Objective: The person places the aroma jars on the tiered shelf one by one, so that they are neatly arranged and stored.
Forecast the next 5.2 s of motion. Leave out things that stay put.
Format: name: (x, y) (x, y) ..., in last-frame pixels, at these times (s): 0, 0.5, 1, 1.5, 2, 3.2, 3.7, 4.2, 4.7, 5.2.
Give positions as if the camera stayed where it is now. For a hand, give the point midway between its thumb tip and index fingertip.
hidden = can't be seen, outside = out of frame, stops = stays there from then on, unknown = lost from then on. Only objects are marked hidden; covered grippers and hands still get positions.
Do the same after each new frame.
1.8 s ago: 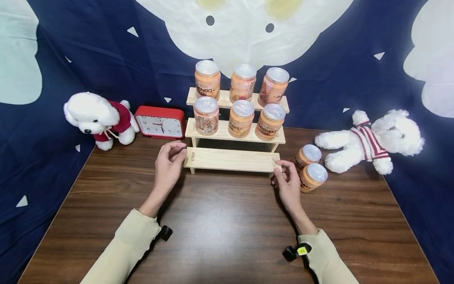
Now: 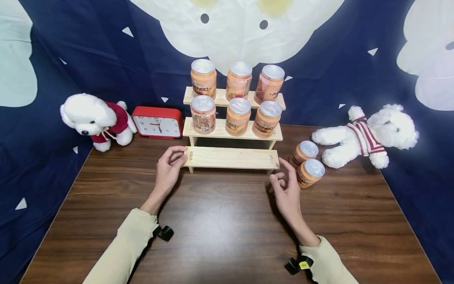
orange aroma jar with silver lid: (309, 174) (309, 174) (310, 174) (310, 174) (309, 174) (293, 173) (269, 169) (251, 160) (234, 155) (222, 153)
right hand: (271, 167) (297, 169) (308, 169) (302, 173) (303, 174) (288, 175) (262, 170) (243, 161) (224, 156) (212, 154)

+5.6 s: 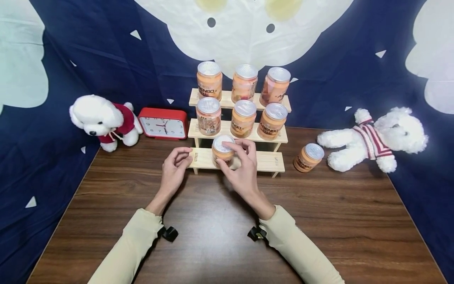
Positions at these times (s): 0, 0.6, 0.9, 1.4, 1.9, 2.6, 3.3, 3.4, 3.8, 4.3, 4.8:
right hand: (213, 152) (213, 150) (217, 150) (240, 150) (265, 151) (303, 150) stops

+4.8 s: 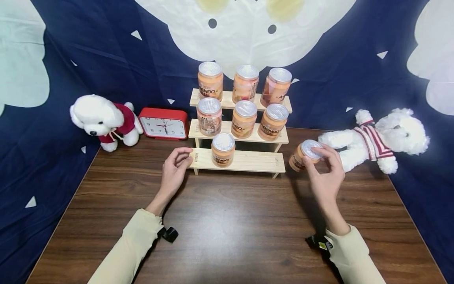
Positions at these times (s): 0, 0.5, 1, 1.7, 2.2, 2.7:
orange aroma jar with silver lid: (306, 155) (295, 158) (275, 160) (261, 157) (258, 153) hidden
right hand: (304, 154) (292, 156) (272, 158) (256, 154) (253, 152) unknown

